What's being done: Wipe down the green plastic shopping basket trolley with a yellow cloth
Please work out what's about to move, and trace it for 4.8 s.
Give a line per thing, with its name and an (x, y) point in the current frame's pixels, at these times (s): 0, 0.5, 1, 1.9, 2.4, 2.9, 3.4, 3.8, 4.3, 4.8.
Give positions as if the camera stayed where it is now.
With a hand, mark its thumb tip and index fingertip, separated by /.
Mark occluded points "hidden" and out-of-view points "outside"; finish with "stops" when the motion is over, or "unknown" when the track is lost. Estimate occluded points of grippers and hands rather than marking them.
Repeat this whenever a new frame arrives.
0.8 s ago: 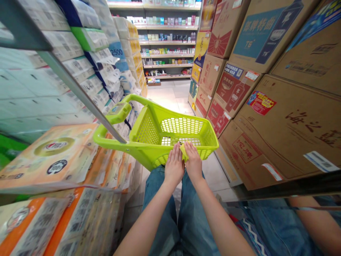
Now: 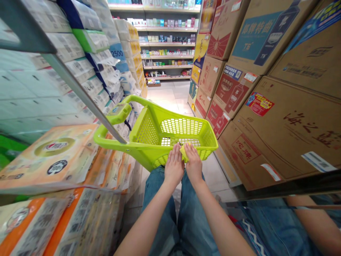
yellow cloth: (184, 152) (214, 149) (186, 153) (190, 153) (210, 149) (203, 150) (189, 152) (204, 150) (187, 153) (215, 150)
right hand: (192, 161)/(185, 144) (219, 161)/(214, 144) (193, 160)/(184, 145) (197, 160)/(188, 145) (214, 159)/(211, 143) (209, 161)/(202, 144) (196, 160)/(190, 144) (210, 161)/(203, 145) (195, 160)/(189, 144) (219, 161)/(215, 145)

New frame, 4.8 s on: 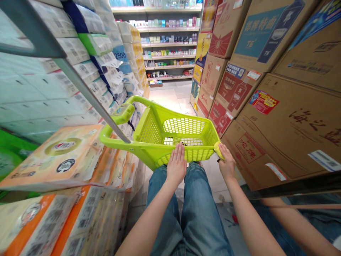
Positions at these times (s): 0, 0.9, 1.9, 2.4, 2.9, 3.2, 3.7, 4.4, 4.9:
yellow cloth: (218, 149) (217, 149) (217, 148) (193, 152) (207, 150) (187, 152) (216, 149) (218, 149) (188, 151)
right hand: (221, 160)/(217, 144) (220, 160)/(216, 144) (220, 159)/(217, 143) (201, 161)/(193, 145) (210, 160)/(207, 143) (195, 160)/(186, 145) (219, 159)/(215, 143) (221, 160)/(216, 144) (196, 160)/(189, 144)

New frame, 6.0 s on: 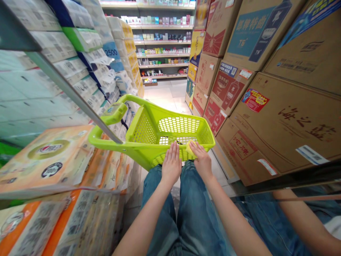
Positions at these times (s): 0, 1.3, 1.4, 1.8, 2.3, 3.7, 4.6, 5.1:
green plastic shopping trolley: (160, 134) (160, 135) (160, 135) (160, 134) (160, 134) (158, 136) (160, 145) (157, 146)
yellow cloth: (191, 149) (209, 147) (198, 148) (189, 151) (191, 149) (180, 167) (189, 172) (185, 174)
left hand: (180, 159)/(178, 145) (179, 159)/(178, 144) (179, 159)/(178, 144) (179, 159)/(179, 145) (179, 159)/(178, 144) (155, 148)/(149, 137) (149, 169)/(148, 154) (146, 170)/(143, 156)
right hand: (198, 158)/(189, 143) (212, 156)/(208, 141) (202, 156)/(196, 141) (197, 158)/(188, 145) (197, 157)/(190, 142) (183, 173)/(174, 162) (198, 179)/(185, 169) (194, 181)/(182, 171)

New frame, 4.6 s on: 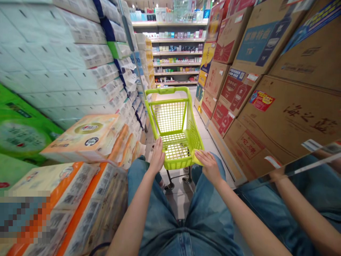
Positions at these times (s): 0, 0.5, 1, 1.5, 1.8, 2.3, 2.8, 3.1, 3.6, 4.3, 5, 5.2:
yellow cloth: (197, 156) (193, 158) (192, 156) (196, 153) (168, 166) (187, 158) (192, 154) (177, 162) (196, 153) (195, 154) stops
left hand: (162, 152)/(162, 139) (159, 152)/(158, 139) (160, 151)/(157, 139) (164, 171)/(165, 157) (163, 172)/(164, 158) (163, 175)/(163, 160) (165, 174)/(164, 159) (169, 173)/(164, 159) (168, 173)/(164, 159) unknown
right hand: (205, 164)/(193, 153) (201, 165)/(191, 154) (199, 163)/(190, 152) (202, 163)/(194, 150) (176, 171)/(167, 160) (193, 165)/(184, 151) (199, 164)/(189, 152) (184, 168)/(174, 155) (202, 164)/(193, 149) (201, 164)/(192, 150) (198, 164)/(188, 152) (199, 163)/(190, 149)

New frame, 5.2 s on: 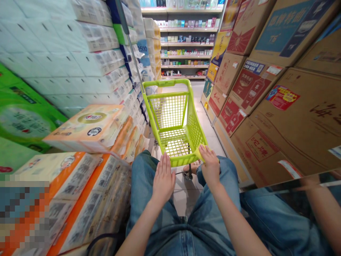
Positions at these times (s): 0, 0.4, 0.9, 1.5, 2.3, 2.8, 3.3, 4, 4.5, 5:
yellow cloth: (200, 152) (176, 162) (180, 161) (204, 152) (201, 152) (188, 160) (176, 162) (187, 158) (203, 152) (174, 164)
right hand: (206, 163)/(197, 147) (186, 168)/(175, 156) (187, 167)/(178, 153) (209, 163)/(200, 147) (205, 164)/(198, 147) (196, 168)/(185, 154) (184, 170)/(175, 154) (193, 166)/(185, 150) (209, 163)/(199, 148) (183, 170)/(172, 157)

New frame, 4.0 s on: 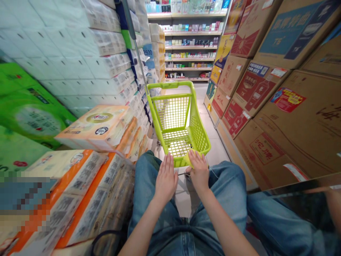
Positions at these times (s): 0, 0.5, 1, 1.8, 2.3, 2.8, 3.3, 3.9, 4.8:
yellow cloth: (190, 159) (206, 153) (177, 163) (179, 162) (183, 160) (206, 152) (178, 163) stops
right hand: (195, 166)/(188, 151) (211, 164)/(202, 149) (185, 170)/(175, 157) (189, 169)/(178, 155) (190, 166)/(182, 152) (212, 160)/(204, 147) (187, 168)/(176, 156) stops

